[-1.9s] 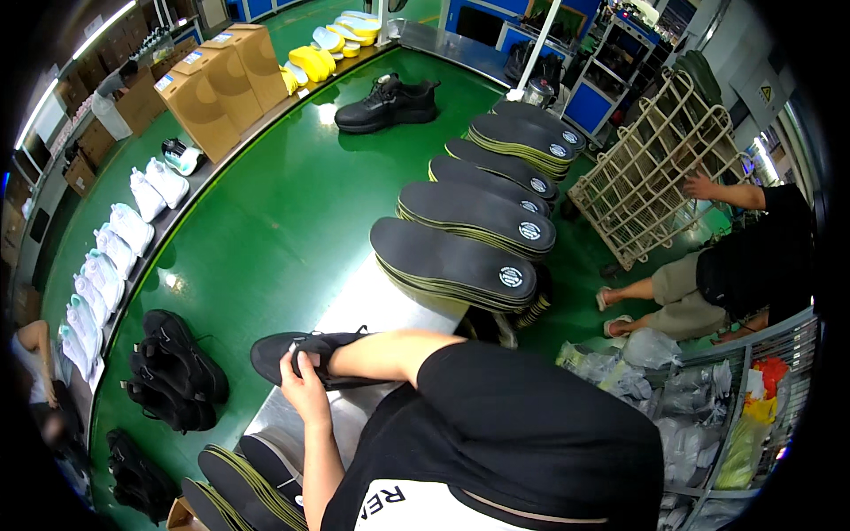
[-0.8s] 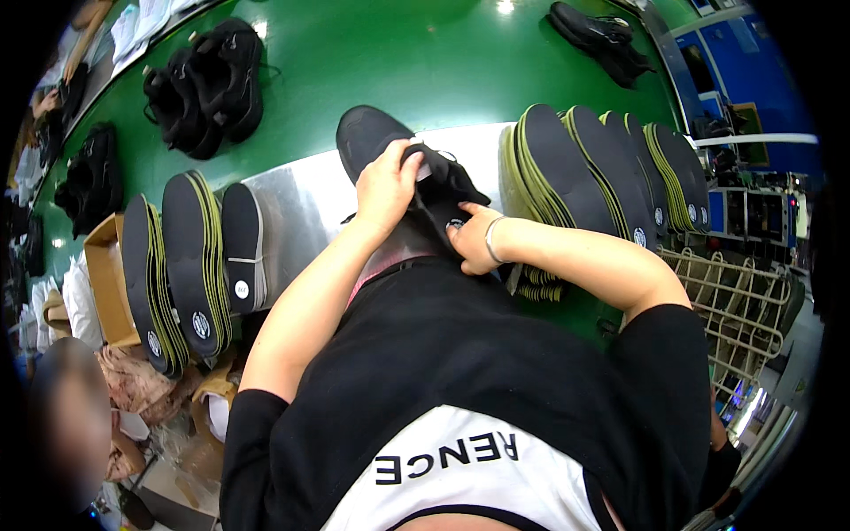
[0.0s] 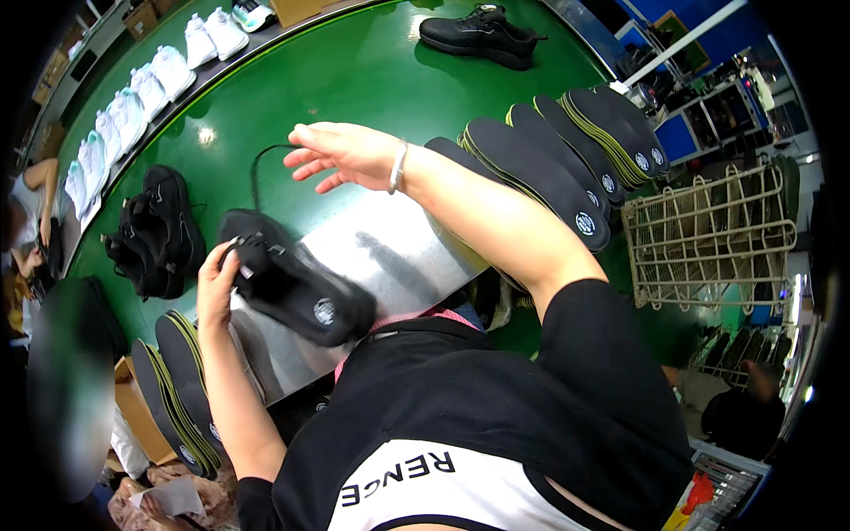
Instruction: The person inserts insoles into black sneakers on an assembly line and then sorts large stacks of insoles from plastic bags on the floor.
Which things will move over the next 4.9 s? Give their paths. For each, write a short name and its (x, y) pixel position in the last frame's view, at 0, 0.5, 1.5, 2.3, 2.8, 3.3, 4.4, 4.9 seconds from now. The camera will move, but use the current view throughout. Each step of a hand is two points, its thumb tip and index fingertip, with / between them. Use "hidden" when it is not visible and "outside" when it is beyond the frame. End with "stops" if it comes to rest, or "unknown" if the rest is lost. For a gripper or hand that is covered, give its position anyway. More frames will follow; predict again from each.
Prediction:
black sneaker: (292, 281) (266, 302) (254, 311) (260, 295) stops
black sneaker: (479, 38) (479, 38) (424, 65) (338, 261) (348, 242) (365, 245) (365, 238) (371, 228)
left hand: (237, 253)/(239, 242) (237, 319)/(201, 317) (253, 333)/(223, 317) (371, 265)/(344, 229) (361, 246)/(338, 217) (341, 218)/(331, 199) (328, 221)/(317, 203) (224, 312)/(195, 301)
right hand: (298, 129)/(291, 149) (460, 68)/(463, 65) (415, 61)/(421, 65) (394, 276)/(397, 269) (393, 225)/(376, 203) (369, 204)/(364, 198) (365, 201)/(365, 200) (379, 212)/(363, 196)

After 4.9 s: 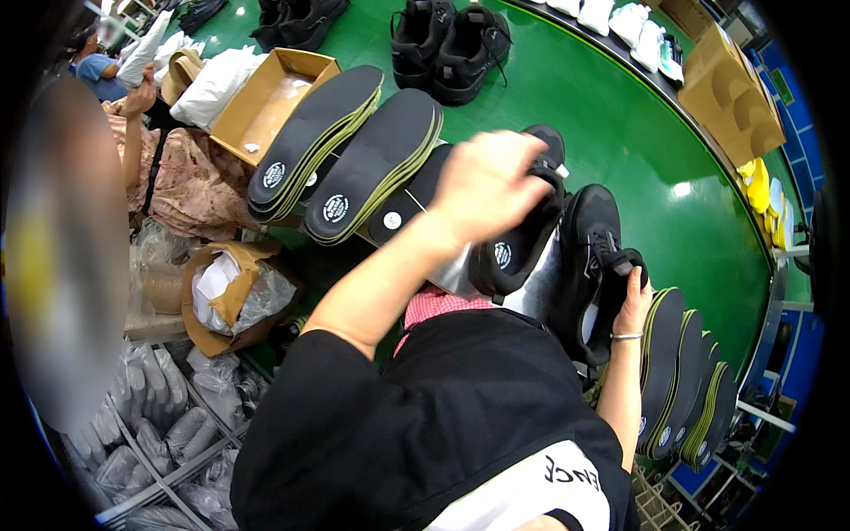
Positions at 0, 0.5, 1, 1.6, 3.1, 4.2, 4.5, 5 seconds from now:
black sneaker: (592, 272) (596, 268) (595, 247) (595, 247) (599, 282) (591, 271) stops
black insole with yellow underside: (373, 159) (377, 139) (673, 233) (636, 296) hidden hidden hidden hidden
left hand: (543, 186)/(538, 148) (385, 177)/(346, 127) (632, 330)/(641, 296) (652, 318)/(655, 271) (609, 254)/(608, 246) (619, 264)/(616, 254) (613, 266)/(609, 256) (628, 273)/(623, 262)
right hand: (625, 278)/(630, 258) (629, 275)/(633, 260) (627, 336)/(659, 295) (630, 343)/(623, 344) (584, 314)/(585, 310) (587, 322)/(586, 317) (586, 353)/(595, 349) (602, 330)/(604, 318)

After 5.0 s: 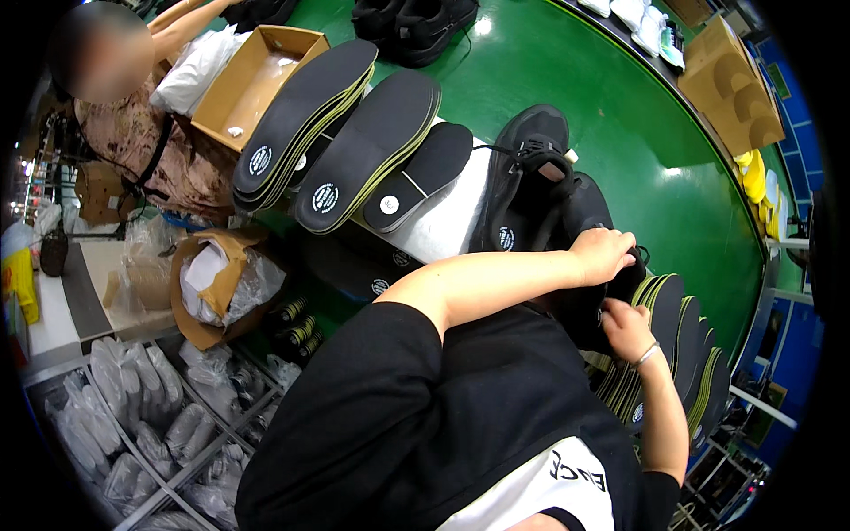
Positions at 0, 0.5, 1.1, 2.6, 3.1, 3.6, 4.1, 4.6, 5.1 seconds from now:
black sneaker: (592, 259) (595, 239) (601, 228) (601, 251) (605, 257) (611, 265) (617, 268) (614, 274) (610, 264)
left hand: (631, 260)/(627, 248) (639, 274)/(633, 260) (640, 270)/(633, 258) (624, 234)/(617, 228) (622, 235)/(617, 232) (619, 254)/(621, 231) (621, 252)/(620, 234) (614, 240)/(611, 223) (599, 205)/(614, 175)
right hand: (604, 316)/(605, 304) (602, 271)/(605, 261) (604, 272)/(606, 256) (575, 339)/(581, 324) (595, 301)/(600, 295) (622, 249)/(619, 248) (622, 267)/(635, 255) (557, 329)/(555, 318) (568, 326)/(579, 319)

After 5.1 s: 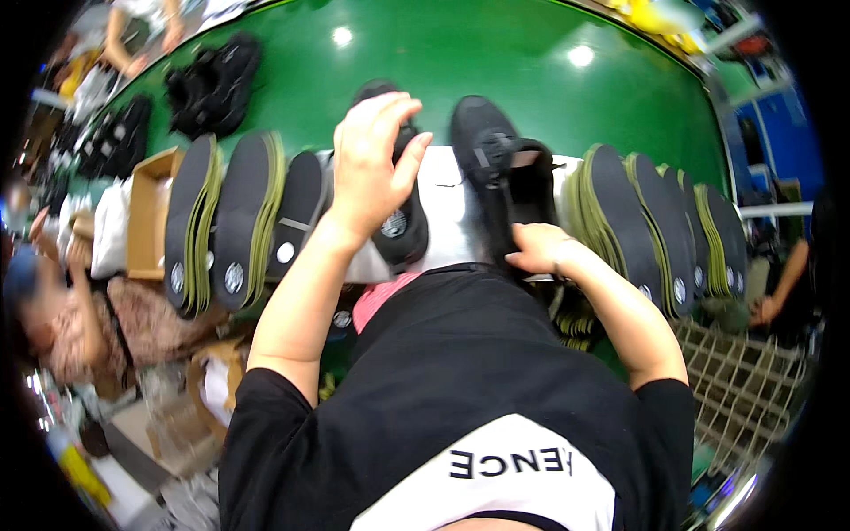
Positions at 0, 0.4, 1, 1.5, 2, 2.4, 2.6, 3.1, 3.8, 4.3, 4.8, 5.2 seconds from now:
black sneaker: (396, 192) (386, 175) (382, 177) (389, 174) (393, 174) (372, 160) (381, 155) (375, 125) (306, 63) stops
black sneaker: (505, 179) (503, 175) (497, 179) (477, 173) (477, 173) (477, 173) (509, 182) (448, 137) (370, 57) stops
left hand: (427, 141)/(418, 106) (379, 115)/(371, 117) (383, 132)/(378, 123) (378, 125)/(374, 115) (381, 121)/(377, 112) (415, 200)/(401, 186) (466, 202)/(418, 175) (413, 112)/(399, 108) (421, 181)/(413, 151) (415, 215)/(416, 186) (403, 202)/(401, 176) (446, 347)/(456, 324)
right hand: (511, 259)/(522, 244) (512, 255)/(526, 240) (510, 245)/(526, 228) (396, 136)/(398, 130) (400, 132)/(398, 130) (530, 155)/(531, 122) (557, 201)/(559, 196) (510, 200)/(507, 198) (480, 237)/(480, 232) (516, 333)/(510, 335) (485, 413)/(481, 415) (502, 426)/(498, 427)

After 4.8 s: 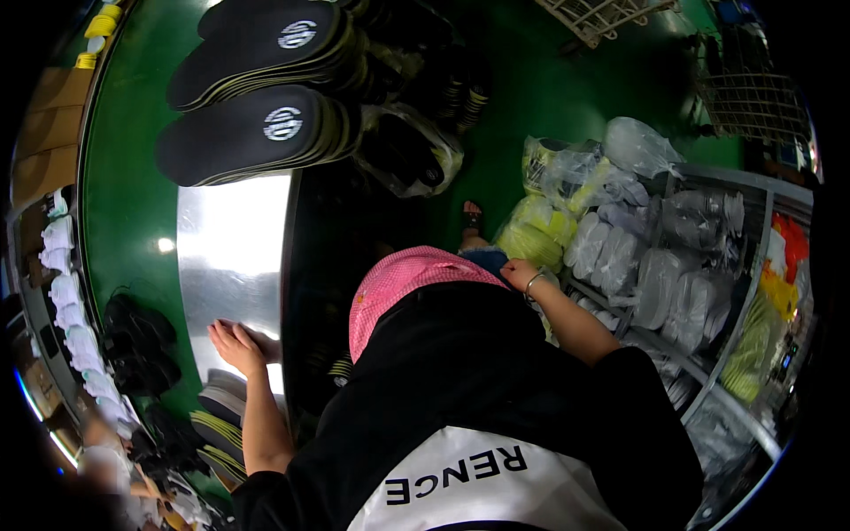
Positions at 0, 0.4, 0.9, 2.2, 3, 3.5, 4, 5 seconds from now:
black insole with yellow underside: (409, 150) (409, 150) (409, 150) (418, 196) (425, 202) (426, 199) (423, 203) (431, 209)
black insole with yellow underside: hidden hidden hidden (399, 134) (396, 153) (378, 138) (378, 138) hidden
left hand: (236, 327)/(217, 322) (378, 320)/(352, 308) (399, 196)/(392, 200) (388, 164)/(386, 171) (378, 161)/(367, 155) (418, 147)/(404, 125) (418, 152)/(433, 133) (412, 186)/(406, 168)
right hand: (498, 270)/(502, 271) (531, 247)/(533, 248) (463, 262)/(462, 259) (428, 242)/(423, 238) (426, 244)/(427, 236) (426, 242)/(423, 238) (422, 246)/(419, 245) (424, 243)/(423, 239)

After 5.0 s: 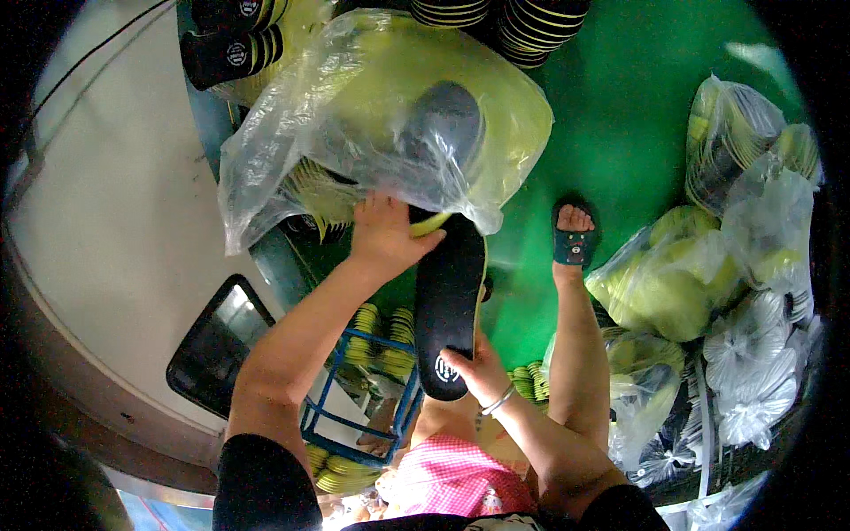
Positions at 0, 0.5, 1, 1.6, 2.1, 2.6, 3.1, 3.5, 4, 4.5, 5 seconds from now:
black insole with yellow underside: (450, 303) (459, 312) (449, 313) (481, 255) (511, 224) (513, 232) (517, 236) (519, 237) (477, 267) (636, 144) (542, 266)
stack of black and yellow insoles: (422, 179) (436, 202) (382, 243) (325, 284) (358, 301) (356, 182) (364, 192) stops
clear plastic bag of insoles: (392, 126) (394, 130) (390, 135) (390, 135) (390, 135) (390, 135) (390, 135) (390, 135) (420, 125) (420, 133) (412, 145)
left hand: (421, 222)/(397, 182) (417, 202)/(396, 152) (360, 230)/(370, 209) (327, 316)/(320, 291) (329, 325)/(340, 294) (333, 170)/(341, 161) (388, 165)/(343, 136) (429, 166)/(420, 107) (409, 162)/(435, 113) (423, 180)/(441, 121) (387, 158)/(368, 131)
right hand: (444, 354)/(450, 328) (448, 352)/(461, 316) (444, 356)/(449, 324) (475, 335)/(482, 304) (489, 325)/(500, 291) (489, 333)/(503, 301) (493, 335)/(504, 301) (494, 334)/(503, 300) (514, 367)/(509, 325) (631, 203)/(633, 187) (517, 219)/(502, 191)

